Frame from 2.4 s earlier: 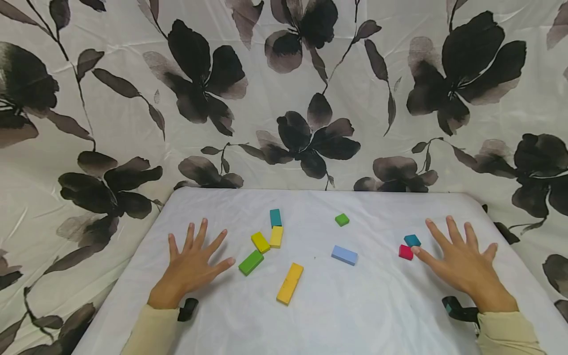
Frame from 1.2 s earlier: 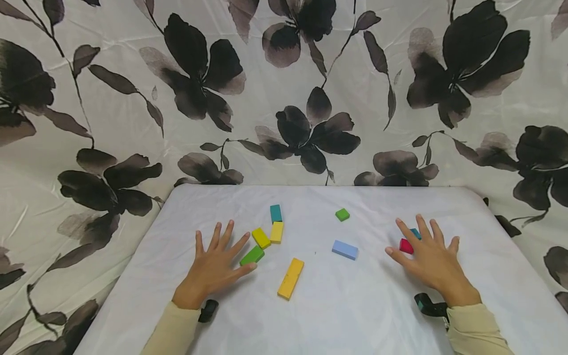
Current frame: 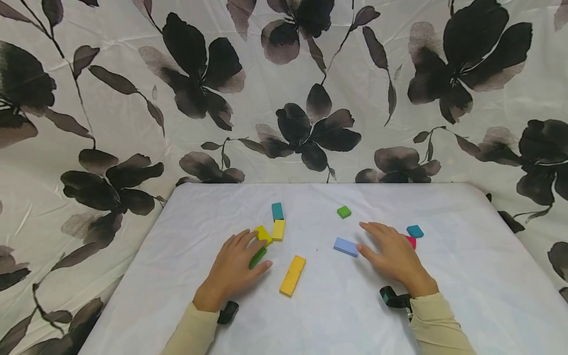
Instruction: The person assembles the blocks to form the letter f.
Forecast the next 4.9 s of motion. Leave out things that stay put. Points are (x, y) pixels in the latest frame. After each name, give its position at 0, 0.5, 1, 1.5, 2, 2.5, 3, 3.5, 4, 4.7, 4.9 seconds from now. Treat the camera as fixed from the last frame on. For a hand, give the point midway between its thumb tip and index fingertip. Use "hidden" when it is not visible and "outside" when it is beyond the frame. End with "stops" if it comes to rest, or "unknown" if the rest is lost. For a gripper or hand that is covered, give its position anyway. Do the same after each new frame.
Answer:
long yellow block: (293, 276) (293, 276) (293, 276) (293, 276) (293, 276) (293, 276) (293, 276) (293, 276) (294, 275) (302, 277) (305, 279)
left hand: (261, 252) (271, 254) (278, 254) (283, 259) (288, 268) (286, 270) (284, 275) (284, 275) (285, 275) (295, 281) (298, 284)
right hand: (350, 234) (347, 239) (345, 240) (343, 245) (341, 247) (341, 244) (333, 243) (306, 253) (296, 260) (300, 259) (302, 261)

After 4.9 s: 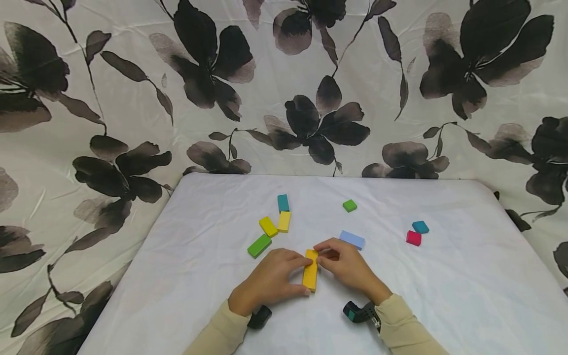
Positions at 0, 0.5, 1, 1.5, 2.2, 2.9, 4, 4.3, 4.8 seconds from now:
long yellow block: (311, 270) (318, 275) (321, 276) (324, 277) stops
left hand: (303, 275) (311, 280) (314, 282) stops
right hand: (307, 253) (314, 258) (316, 260) (317, 260) (320, 261) (320, 261) (338, 240) (345, 229) (345, 224)

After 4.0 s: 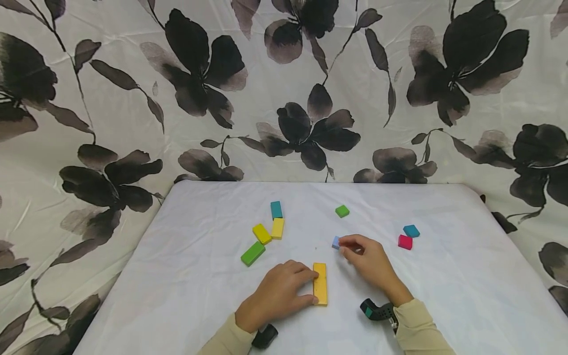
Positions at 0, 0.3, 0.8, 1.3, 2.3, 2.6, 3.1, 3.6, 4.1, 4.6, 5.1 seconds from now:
right hand: (331, 245) (338, 234) (338, 229) (339, 238) (335, 245) (334, 245) (333, 243) (336, 238) (333, 234) stops

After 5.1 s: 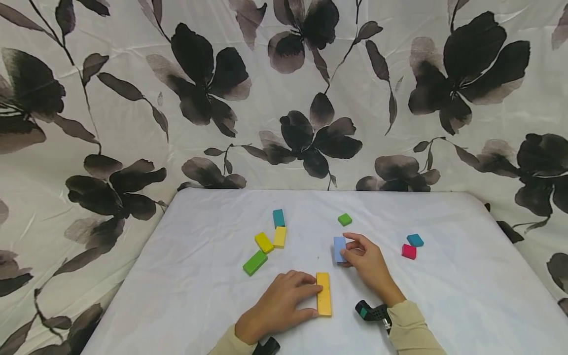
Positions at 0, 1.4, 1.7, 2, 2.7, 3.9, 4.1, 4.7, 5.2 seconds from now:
light blue block: (340, 249) (327, 255) (326, 256) (325, 257) (323, 259) stops
right hand: (333, 242) (320, 247) (319, 248) (318, 249) (316, 252) stops

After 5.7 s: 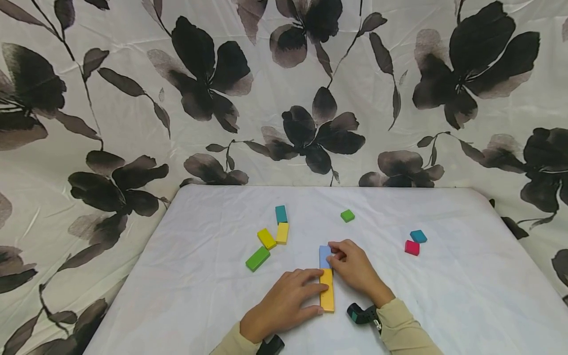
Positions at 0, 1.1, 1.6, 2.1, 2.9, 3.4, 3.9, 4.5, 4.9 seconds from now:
left hand: (318, 297) (319, 289) (318, 288) (318, 288) (284, 259) (254, 247) (249, 251) (253, 256) (253, 257)

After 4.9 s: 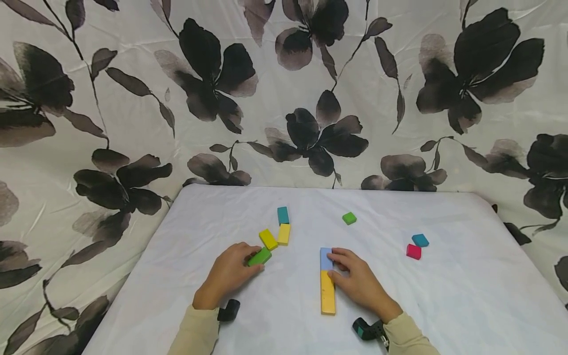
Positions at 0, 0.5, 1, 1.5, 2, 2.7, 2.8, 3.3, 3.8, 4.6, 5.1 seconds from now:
long green block: (259, 258) (259, 259) (257, 259) (259, 257) (262, 257) (272, 257) (274, 257) (287, 258) (295, 257) (304, 254) (309, 254)
left hand: (255, 257) (253, 257) (250, 255) (253, 254) (257, 254) (266, 254) (269, 253) (281, 254) (288, 254) (299, 253) (302, 251)

